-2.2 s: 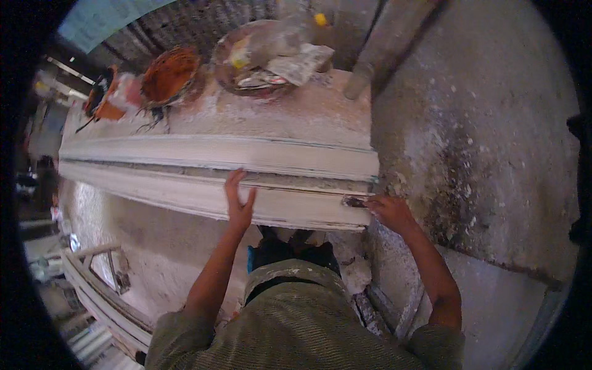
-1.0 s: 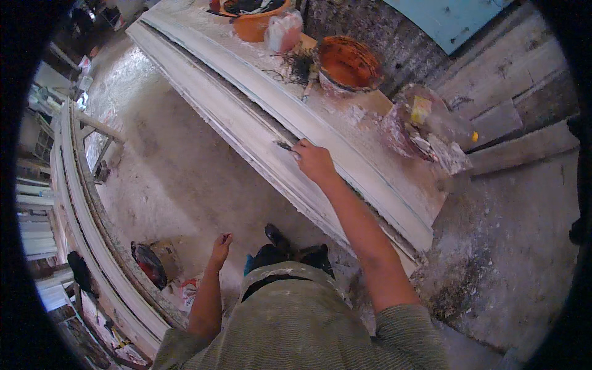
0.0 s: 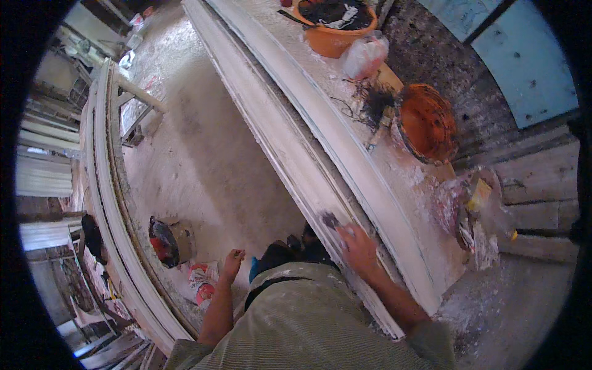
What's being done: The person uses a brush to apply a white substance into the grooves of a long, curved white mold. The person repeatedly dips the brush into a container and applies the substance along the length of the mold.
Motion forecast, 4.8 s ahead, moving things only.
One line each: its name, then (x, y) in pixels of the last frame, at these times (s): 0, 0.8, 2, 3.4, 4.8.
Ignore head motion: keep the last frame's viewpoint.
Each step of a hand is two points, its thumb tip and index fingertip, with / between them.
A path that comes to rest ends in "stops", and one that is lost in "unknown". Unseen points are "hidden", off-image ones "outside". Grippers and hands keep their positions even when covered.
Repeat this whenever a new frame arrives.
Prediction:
small paintbrush with dark bristles: (335, 226) (293, 176) (273, 147) (242, 56) (208, 38)
left hand: (244, 251)/(244, 252) (236, 237)/(237, 239) (215, 228)/(217, 229) (194, 173)/(197, 177) (193, 50)/(199, 54)
right hand: (345, 244)/(337, 228) (300, 197)/(294, 182) (280, 169)/(276, 154) (245, 62)/(246, 57) (210, 44)/(208, 37)

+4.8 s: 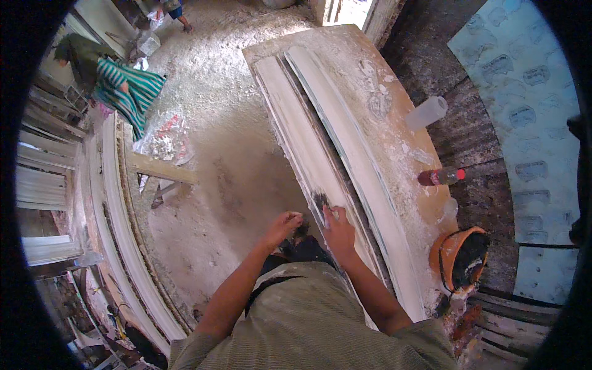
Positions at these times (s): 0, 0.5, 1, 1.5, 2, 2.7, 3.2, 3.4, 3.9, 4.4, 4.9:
small paintbrush with dark bristles: (323, 206) (312, 187) (301, 157) (298, 141) (282, 104) (265, 75) (328, 101) (321, 109) (277, 99) (264, 80) (270, 56)
left hand: (298, 218)/(301, 217) (267, 201)/(271, 202) (211, 202)/(213, 204) (206, 198)/(208, 199) (200, 217)/(202, 219) (197, 157)/(199, 160) (244, 75)/(246, 79) (272, 63)/(274, 69) (274, 100)/(276, 107) (260, 77)/(258, 81) (268, 54)/(270, 59)
right hand: (329, 225)/(326, 208) (317, 208)/(314, 190) (304, 176)/(302, 155) (302, 160)/(298, 140) (286, 118)/(283, 103) (268, 86)/(268, 75) (325, 101)/(322, 104) (319, 108)/(319, 112) (249, 109)/(263, 119) (193, 149)/(196, 158) (174, 137)/(177, 149)

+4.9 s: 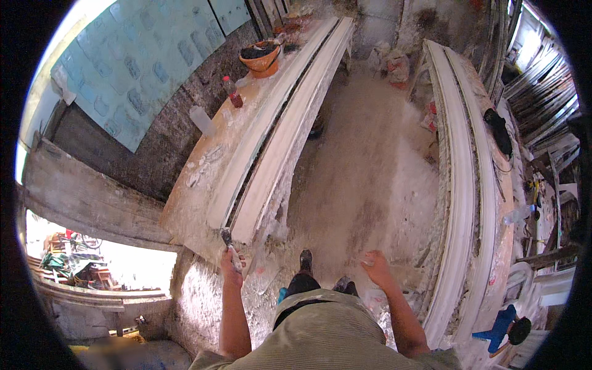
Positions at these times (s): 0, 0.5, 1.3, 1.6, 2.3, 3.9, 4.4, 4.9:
small paintbrush with dark bristles: (230, 247) (239, 208) (265, 139) (270, 131) (275, 127) (314, 70) (320, 58) (326, 50)
left hand: (230, 249)/(233, 247) (239, 215)/(239, 215) (271, 136)/(269, 135) (271, 137)/(270, 138) (277, 129)/(272, 132) (315, 74)/(312, 75) (322, 61)/(319, 63) (328, 52)/(323, 52)
right hand: (362, 264)/(367, 254) (366, 255)/(374, 248) (351, 312)/(355, 317) (359, 311)/(361, 311) (406, 229)/(407, 228) (402, 177)/(402, 178) (406, 106)/(408, 110) (410, 131)/(410, 134)

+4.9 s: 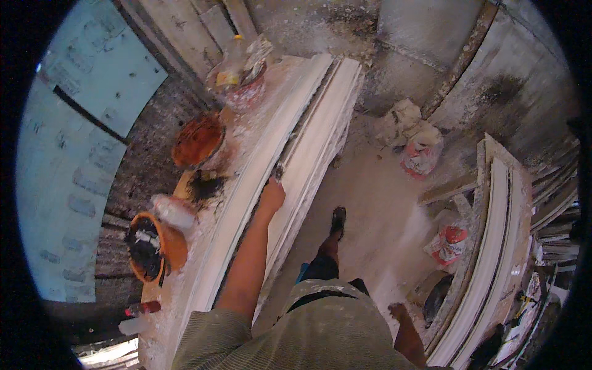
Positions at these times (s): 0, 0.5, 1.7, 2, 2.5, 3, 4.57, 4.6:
small paintbrush with dark bristles: (278, 176) (323, 94) (338, 70) (345, 52) (310, 126) (258, 221) (233, 293) (233, 295)
left hand: (279, 185)/(271, 180) (325, 100)/(323, 101) (342, 76)/(341, 71) (359, 64)/(348, 56) (385, 253)/(382, 261) (367, 243)/(360, 251) (349, 293)/(346, 296) (351, 296)/(348, 299)
right hand: (386, 310)/(386, 310) (408, 268)/(409, 266) (387, 78)/(386, 78) (345, 56)/(342, 61) (320, 122)/(312, 122) (265, 216)/(258, 217) (245, 279)/(235, 289) (243, 283)/(234, 292)

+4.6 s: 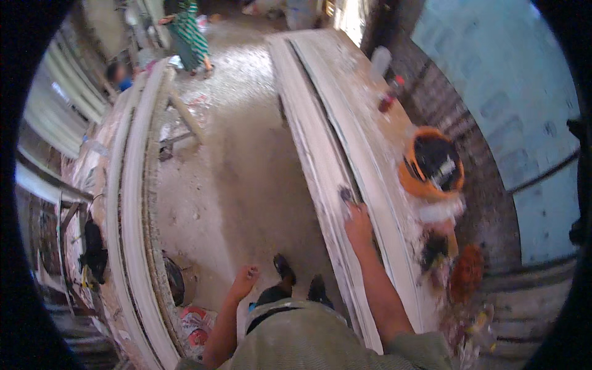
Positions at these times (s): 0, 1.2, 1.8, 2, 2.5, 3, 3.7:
small paintbrush with dark bristles: (348, 200) (315, 94) (324, 85) (319, 84) (325, 91) (319, 153) (353, 135)
left hand: (258, 273)/(258, 267) (214, 216)/(216, 218) (208, 235)/(211, 237) (205, 234)/(207, 236) (203, 235)/(205, 235) (209, 250)/(212, 248) (201, 243)/(205, 242)
right hand: (349, 218)/(350, 203) (300, 96)/(314, 88) (299, 86)/(326, 66) (298, 86)/(322, 67) (314, 80)/(342, 70) (319, 154)/(324, 152) (345, 145)/(356, 142)

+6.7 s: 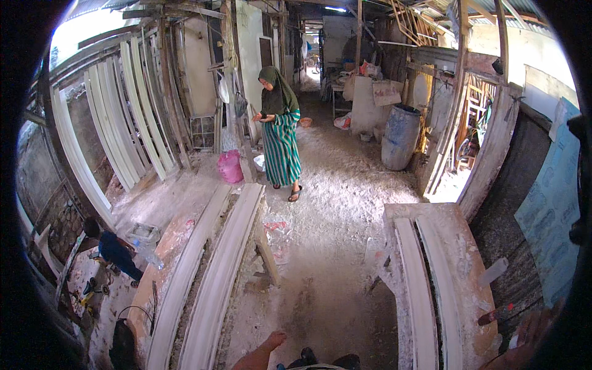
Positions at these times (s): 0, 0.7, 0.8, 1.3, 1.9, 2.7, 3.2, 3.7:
small paintbrush with dark bristles: hidden (432, 296) (428, 299) (408, 276) (391, 230) (394, 232) (422, 249) (429, 243)
left hand: (288, 336)/(287, 337) (270, 366)/(271, 366) (268, 360)/(268, 362) (327, 308)/(324, 309) (315, 272)/(314, 276) (325, 265)/(322, 268) (366, 227)/(364, 230) (416, 230)/(414, 231)

